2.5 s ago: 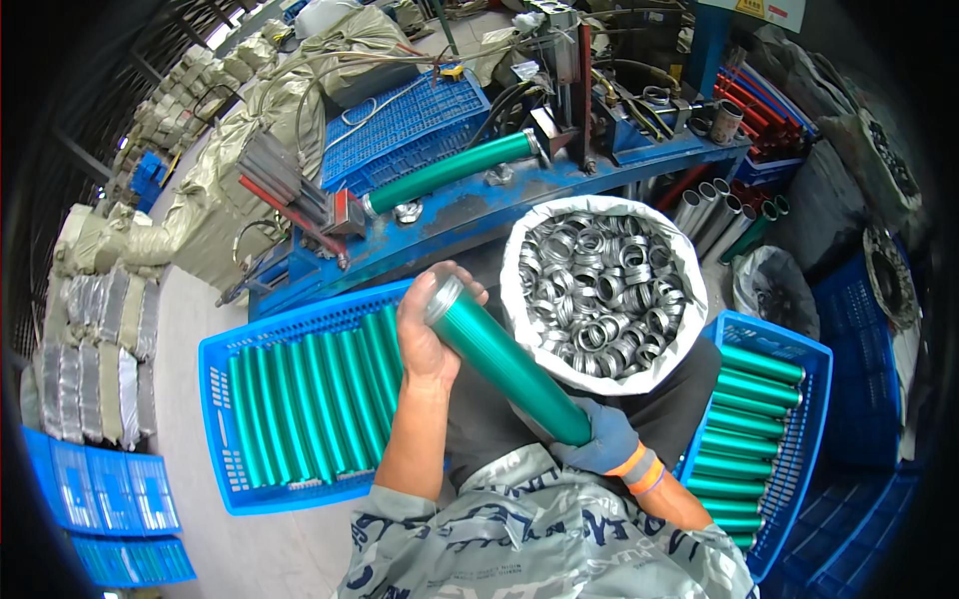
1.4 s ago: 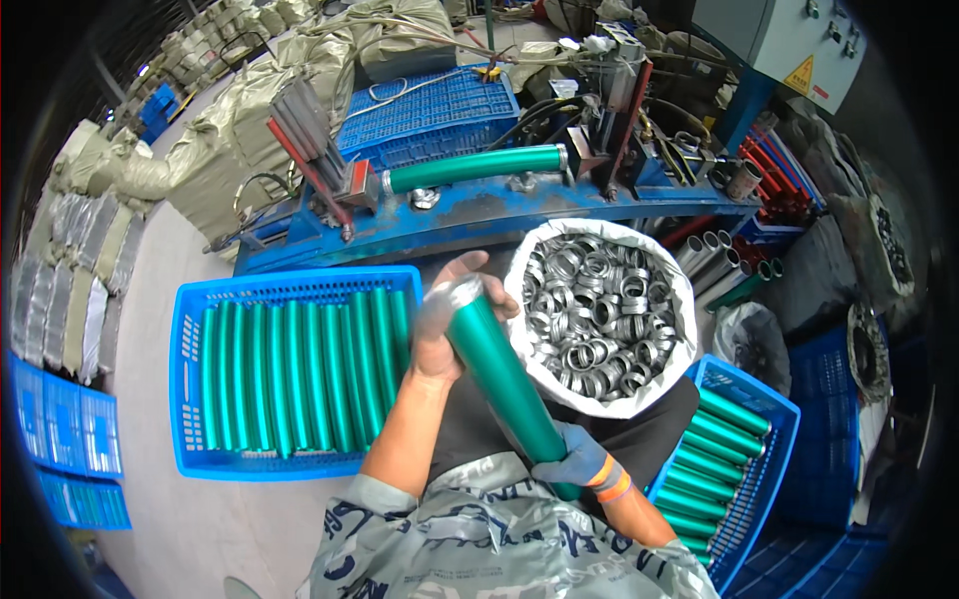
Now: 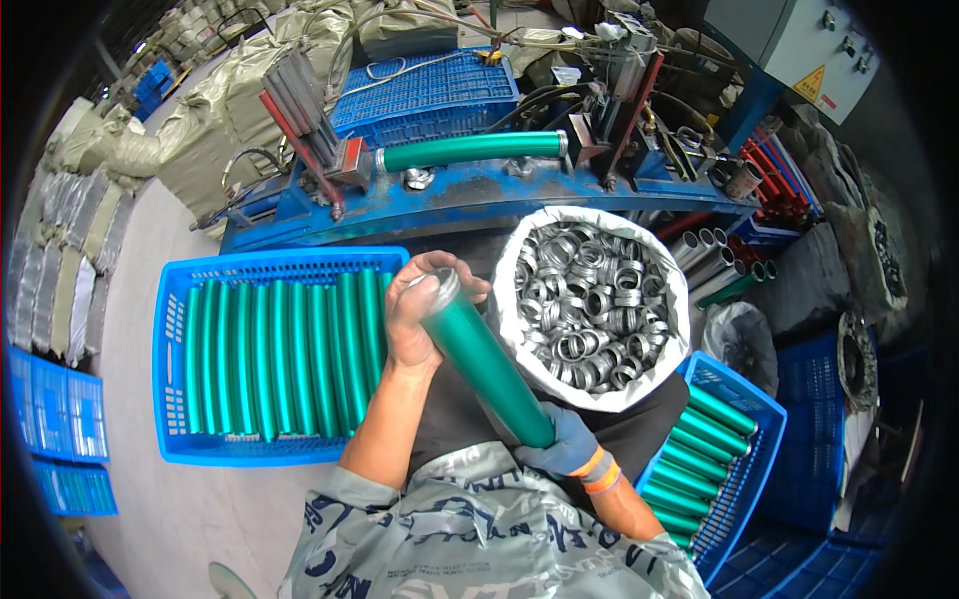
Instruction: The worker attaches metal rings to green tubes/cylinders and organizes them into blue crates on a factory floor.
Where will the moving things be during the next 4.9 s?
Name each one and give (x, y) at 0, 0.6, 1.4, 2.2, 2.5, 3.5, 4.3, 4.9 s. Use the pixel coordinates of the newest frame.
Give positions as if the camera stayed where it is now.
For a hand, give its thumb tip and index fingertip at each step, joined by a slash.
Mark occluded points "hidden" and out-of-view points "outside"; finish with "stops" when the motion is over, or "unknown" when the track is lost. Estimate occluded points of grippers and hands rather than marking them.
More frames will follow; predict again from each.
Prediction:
green metal tube: (489, 367) (485, 356) (457, 343) (458, 336) (458, 340) (396, 244) (459, 279) (439, 272)
silver threaded ring: (437, 291) (424, 270) (322, 296) (315, 318) (305, 315) (261, 189) (295, 300) (295, 298)
silver threaded ring: hidden hidden hidden hidden hidden hidden (601, 262) (569, 247)
left hand: (420, 284)/(450, 257) (463, 327)/(493, 295) (420, 330)/(440, 320) (403, 329)/(427, 309) (412, 334)/(433, 314) (446, 262)/(422, 231) (436, 305)/(450, 243) (430, 298)/(441, 244)
right hand: (519, 453)/(522, 413) (521, 447)/(524, 409) (614, 361)/(618, 355) (584, 385)/(602, 326) (592, 371)/(593, 326) (633, 328)/(627, 308) (597, 307)/(611, 218) (560, 284)/(576, 221)

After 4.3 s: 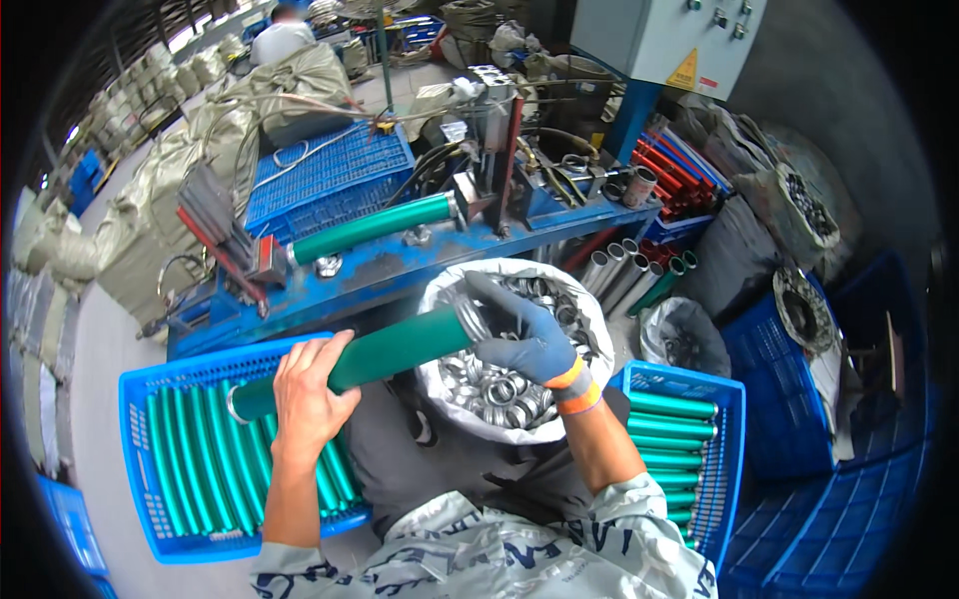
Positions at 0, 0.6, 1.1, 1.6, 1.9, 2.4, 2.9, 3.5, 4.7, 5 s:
green metal tube: (373, 226) (373, 226) (354, 230) (427, 129) (641, 224) (638, 298) (641, 293) (741, 474) hidden hidden
green metal tube: (360, 361) (343, 356) (299, 356) (326, 316) (372, 219) (370, 224) (360, 227) (382, 221) (368, 226) (368, 226)
silver threaded ring: (234, 403) (236, 402) (218, 410) (230, 359) (280, 248) (284, 253) (276, 258) hidden (287, 256) (287, 256)
silver threaded ring: (470, 319) (451, 310) (376, 305) (420, 280) (460, 196) (453, 202) (440, 202) hidden (448, 205) (448, 205)
left hand: (347, 386)/(344, 333) (345, 380)/(342, 333) (308, 384)/(296, 337) (333, 345)/(329, 296) (373, 239)/(378, 204) (370, 229)/(373, 216) (362, 234)/(364, 222) (365, 238)/(366, 212) (294, 455)/(267, 458) (337, 464)/(304, 465)
right hand: (476, 359)/(473, 277) (448, 344)/(452, 284) (378, 229)/(384, 188) (435, 200)/(446, 166) (591, 289)/(589, 255) (605, 351)/(598, 327) (608, 348)/(604, 323) (717, 476)/(726, 477) (649, 385)/(650, 380) (488, 387)/(497, 342)

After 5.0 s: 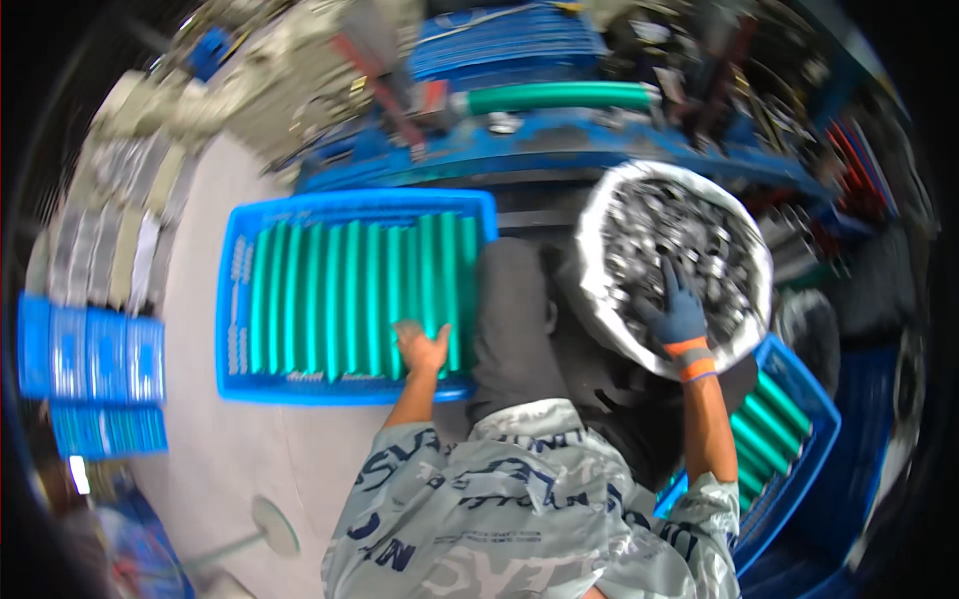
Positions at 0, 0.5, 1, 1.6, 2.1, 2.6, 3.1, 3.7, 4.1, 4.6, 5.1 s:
green metal tube: hidden hidden (327, 231) (576, 253) (573, 299) (560, 303) (547, 297) (435, 262) (508, 278) (496, 272) (496, 258)
silver threaded ring: hidden hidden hidden (705, 297) (705, 292) (696, 313) (680, 300) (281, 184) (368, 265) (339, 270) (351, 264)
silver threaded ring: hidden hidden hidden hidden hidden hidden hidden hidden (657, 280) (638, 278) (631, 255)
left hand: (449, 328)/(413, 320) (286, 324)/(261, 322) (356, 265)/(327, 259) (534, 289)/(535, 245) (536, 318)/(559, 273) (530, 324)/(553, 281) (523, 318)/(546, 274) (460, 281)/(452, 244) (467, 272)/(492, 261) (469, 272)/(487, 256) (466, 261)/(482, 240)
right hand: (645, 301)/(671, 257) (635, 300)/(643, 288) (672, 303)/(677, 280) (729, 312)/(708, 289) (713, 302)/(708, 291) (672, 324)/(708, 261) (666, 305)/(687, 254) (628, 260)/(639, 252) (662, 298)/(662, 279) (639, 298)/(645, 259) (631, 269)/(635, 240)

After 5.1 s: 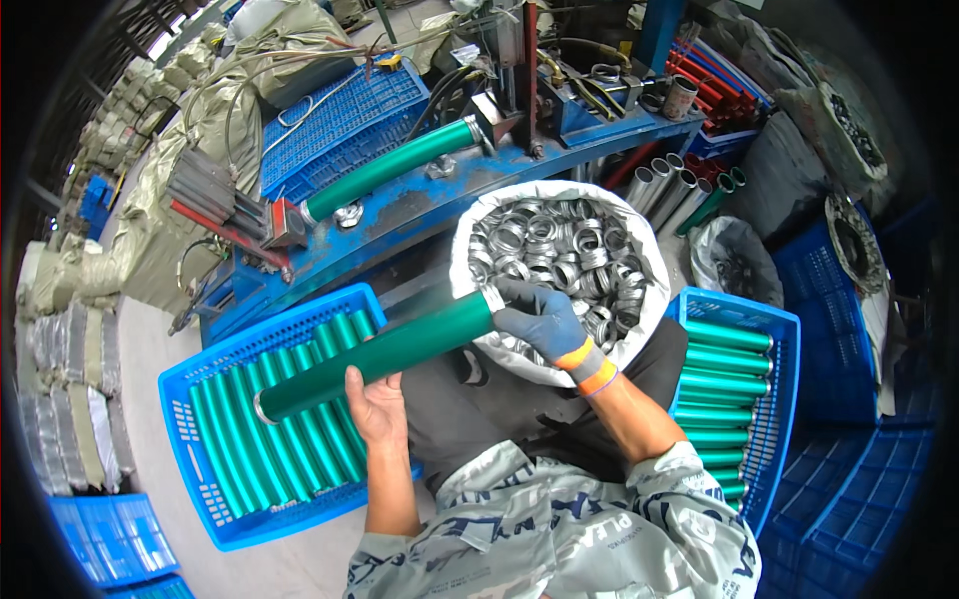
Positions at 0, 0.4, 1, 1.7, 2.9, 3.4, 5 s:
green metal tube: (390, 165) (390, 165) (390, 165) (355, 165) (704, 244) (733, 426) hidden
green metal tube: (378, 356) (368, 351) (351, 338) (325, 334) (390, 172) (377, 158) (390, 166)
silver threaded ring: (306, 213) (306, 213) (306, 213) (261, 189) (738, 107) (802, 419) hidden
silver threaded ring: (474, 130) (474, 130) (474, 130) (460, 132) (628, 374) (674, 424) hidden
silver threaded ring: (262, 409) (252, 400) (255, 396) (245, 401) (301, 218) hidden (307, 213)
silver threaded ring: (493, 302) (483, 295) (446, 278) (396, 264) (481, 135) hidden (477, 130)
left hand: (352, 371)/(361, 344) (344, 364)/(350, 339) (314, 355)/(334, 329) (305, 356)/(313, 341) (388, 160)/(395, 173) (387, 159)/(392, 174) (333, 413)/(312, 414)
right hand: (496, 317)/(494, 285) (486, 315)/(480, 286) (496, 245)/(479, 235) (405, 162)/(394, 138) (668, 319)/(675, 288) (723, 418)/(717, 427) (520, 338)/(524, 295)

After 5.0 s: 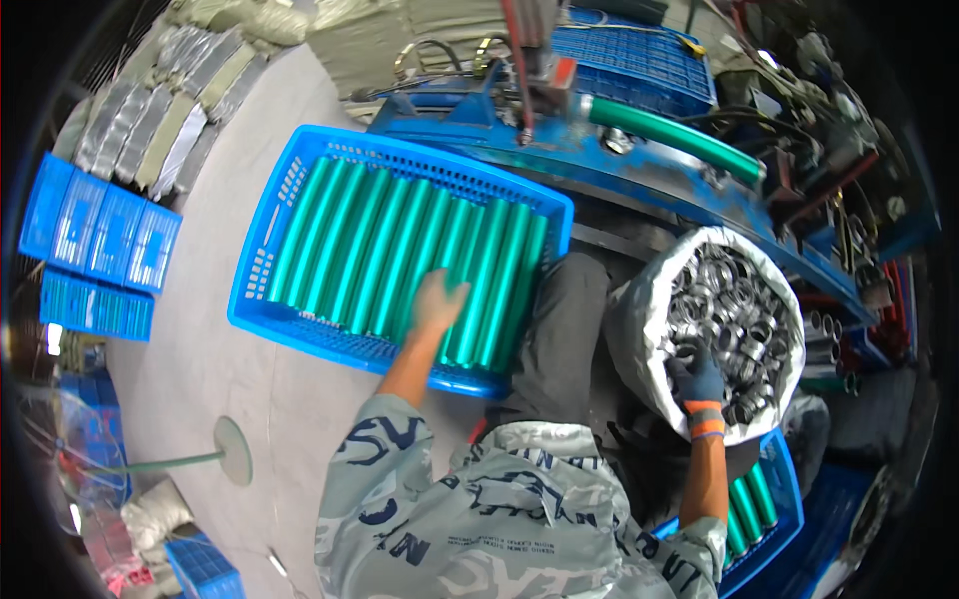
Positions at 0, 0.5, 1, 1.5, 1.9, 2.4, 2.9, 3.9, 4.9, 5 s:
green metal tube: hidden (490, 260) (643, 357) (635, 367) (626, 359) (555, 262) (610, 316) (576, 296) (584, 337) (583, 338)
silver threaded ring: hidden hidden (743, 401) (742, 412) (735, 392) (474, 92) (486, 254) (489, 263) (526, 260) (524, 261)
left hand: (465, 284)/(443, 268) (506, 289)/(495, 272) (607, 365)/(650, 330) (605, 379)/(651, 343) (604, 374)/(644, 336) (592, 315)/(585, 256) (584, 298)/(603, 296) (551, 285)/(558, 281) (554, 307)/(550, 304) (554, 309)/(549, 306)
right hand: (677, 365)/(706, 335) (707, 390)/(733, 361) (755, 416)/(760, 377) (727, 417)/(753, 366) (718, 395)/(753, 353) (696, 333)/(700, 322) (717, 392)/(745, 341) (614, 431)/(614, 424) (504, 416)/(501, 411) (504, 414)/(501, 410)

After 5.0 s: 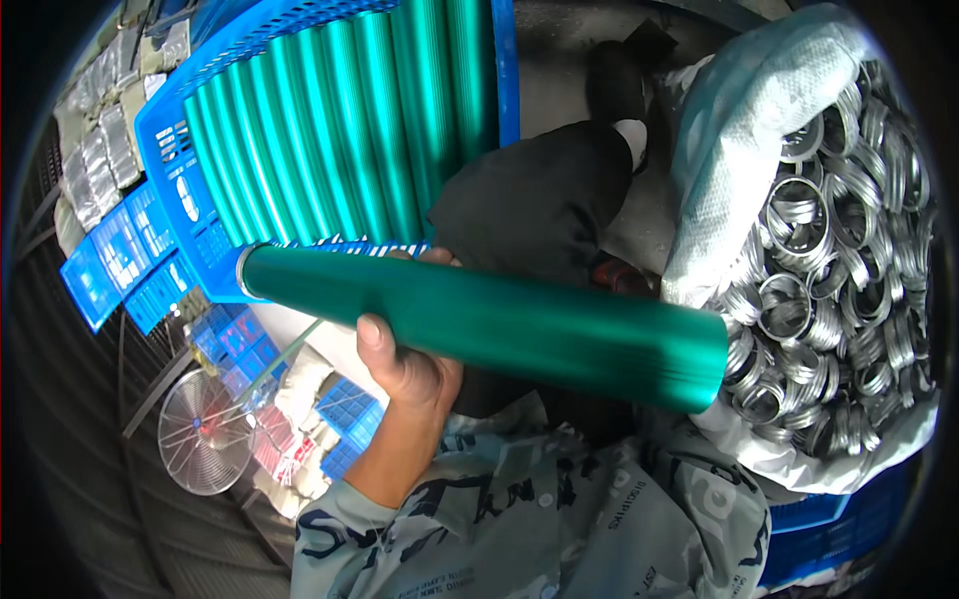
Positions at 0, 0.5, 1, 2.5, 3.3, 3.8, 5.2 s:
green metal tube: (472, 317) (431, 305) (445, 235) (418, 492) (254, 335) hidden hidden
silver threaded ring: (244, 273) (233, 269) (247, 285) (216, 445) (182, 340) hidden hidden
silver threaded ring: hidden hidden hidden outside (593, 372) hidden hidden
left hand: (343, 331)/(396, 249) (384, 324)/(420, 246) (334, 256)/(391, 191) (360, 474)/(401, 417) (225, 331)/(262, 279) unknown
right hand: (504, 283)/(502, 273) (432, 235)/(430, 225) (612, 247)/(614, 245) outside unknown

